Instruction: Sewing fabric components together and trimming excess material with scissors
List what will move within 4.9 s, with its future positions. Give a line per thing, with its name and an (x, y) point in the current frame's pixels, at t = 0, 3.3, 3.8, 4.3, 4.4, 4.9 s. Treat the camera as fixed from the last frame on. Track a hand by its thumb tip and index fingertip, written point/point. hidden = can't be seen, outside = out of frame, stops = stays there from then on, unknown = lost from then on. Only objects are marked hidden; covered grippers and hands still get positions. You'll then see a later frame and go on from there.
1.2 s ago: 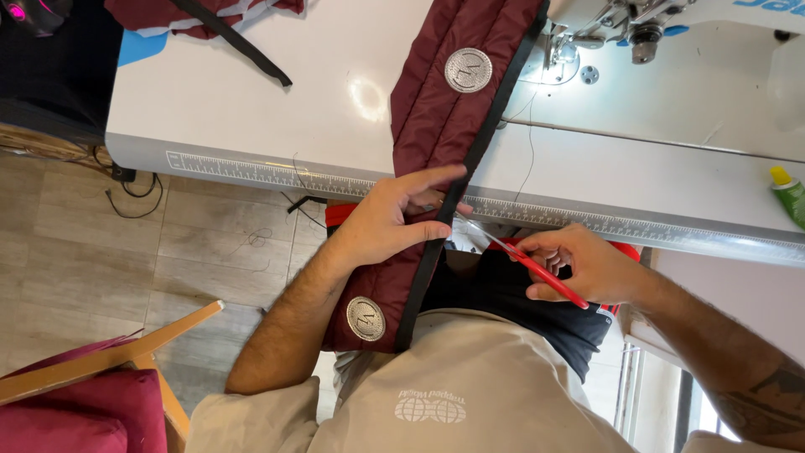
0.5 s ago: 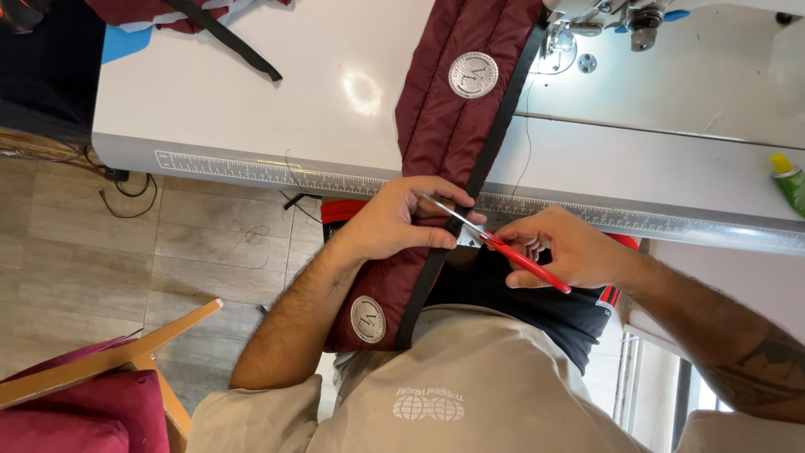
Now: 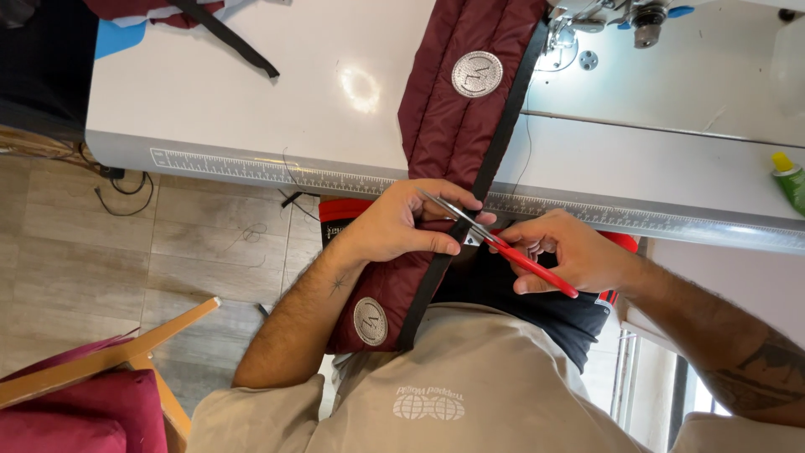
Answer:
red-handled scissors: (506, 248) (535, 316) (559, 314) (633, 280) (611, 277) (588, 275)
maroon quilted panel with round badge: (387, 296) outside (335, 188) (409, 249) (411, 251) (410, 221)
maroon quilted panel with round badge: (472, 86) (423, 52) stops
left hand: (469, 257)/(487, 207) outside (314, 199)/(301, 130) (391, 251)/(382, 217) (393, 251)/(382, 219) (395, 213)/(385, 157)
right hand: (512, 290)/(497, 259) (513, 324)/(515, 312) (516, 329)/(504, 305) (530, 304)/(522, 284) (521, 291)/(525, 283) (529, 266)/(551, 237)

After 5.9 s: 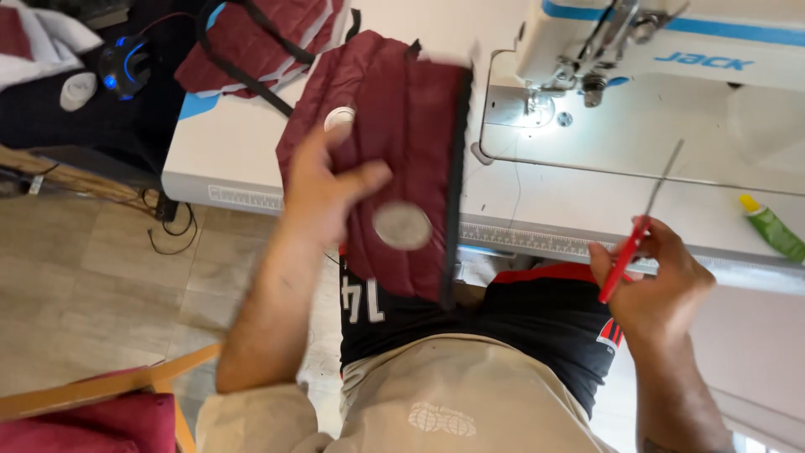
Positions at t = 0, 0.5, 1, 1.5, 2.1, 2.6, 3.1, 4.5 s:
red-handled scissors: (635, 237) (642, 208) (660, 173) (652, 154) (661, 160) stops
maroon quilted panel with round badge: (402, 176) (334, 140) (341, 160) (328, 222) (341, 257) (360, 193) (367, 197) (363, 152)
maroon quilted panel with round badge: (324, 101) (341, 119) (357, 138) (373, 157) (358, 156) (348, 122) (368, 159) hidden
white-lined curved fabric pieces: (44, 44) (44, 44) (44, 44) (44, 44) (44, 44) (44, 44) (45, 53) (228, 108)
left hand: (386, 172)/(361, 129) (336, 94)/(293, 61) (345, 130)/(324, 120) (343, 229)/(329, 182) (353, 273)/(346, 228) (1, 108)/outside (22, 80)/outside (157, 138)/(158, 135)
right hand: (594, 244)/(639, 222) (609, 254)/(664, 204) (652, 205)/(692, 162) (667, 193)/(675, 161) (384, 304)/(385, 228) (378, 223)/(386, 185) (369, 228)/(387, 193) (373, 167)/(380, 157)

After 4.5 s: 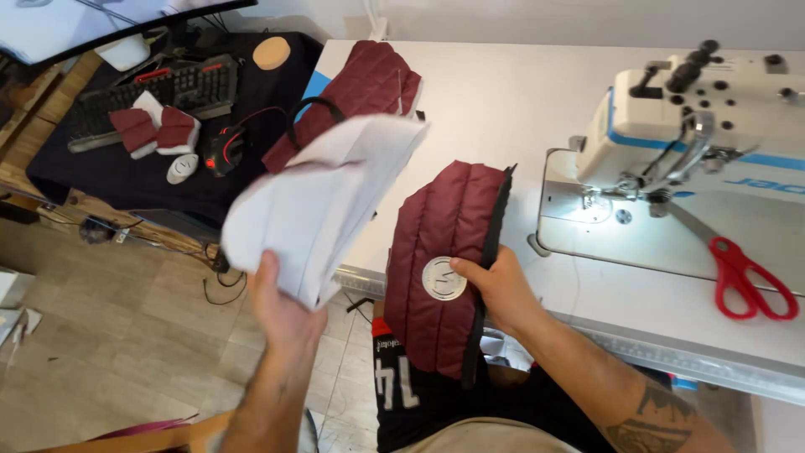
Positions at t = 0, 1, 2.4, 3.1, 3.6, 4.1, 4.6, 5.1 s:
maroon quilted panel with round badge: (447, 267) (350, 317) outside outside stops
white-lined curved fabric pieces: (314, 201) (447, 340) (472, 321) (466, 243) stops
long black fabric strip: (312, 107) (312, 107) (312, 107) (323, 114) (238, 205) (421, 376) (445, 309) (483, 337)
left hand: (263, 234)/(258, 226) (398, 352)/(378, 343) outside (337, 184)/(340, 188) outside (426, 395)/(420, 387) (378, 253)/(371, 247) (310, 291)/(306, 290)
right hand: (438, 260)/(444, 249) (446, 343)/(450, 300) (489, 302)/(499, 277) (522, 296)/(546, 268) (519, 301)/(539, 276) outside/(413, 397) (562, 402)/(552, 368) (745, 403)/(749, 413)

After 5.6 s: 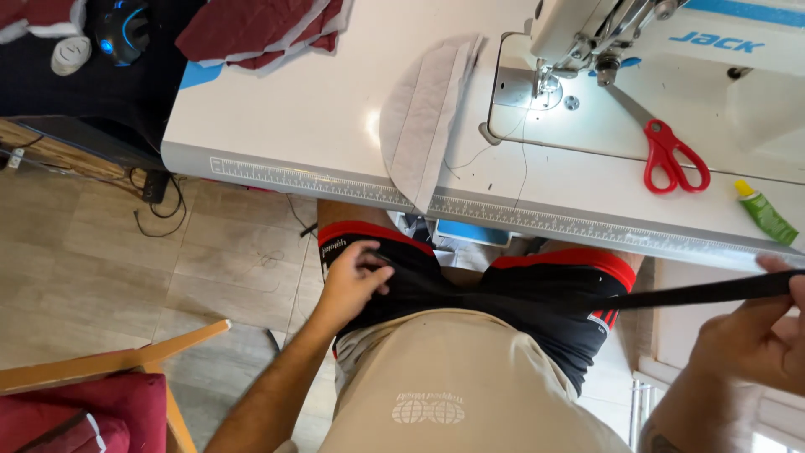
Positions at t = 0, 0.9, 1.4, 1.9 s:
white-lined curved fabric pieces: (425, 120) (391, 47) (318, 10) hidden
long black fabric strip: (591, 302) (640, 243) (605, 260) (585, 258)
left hand: (384, 266)/(376, 249) (371, 95)/(352, 20) (300, 28)/outside unknown

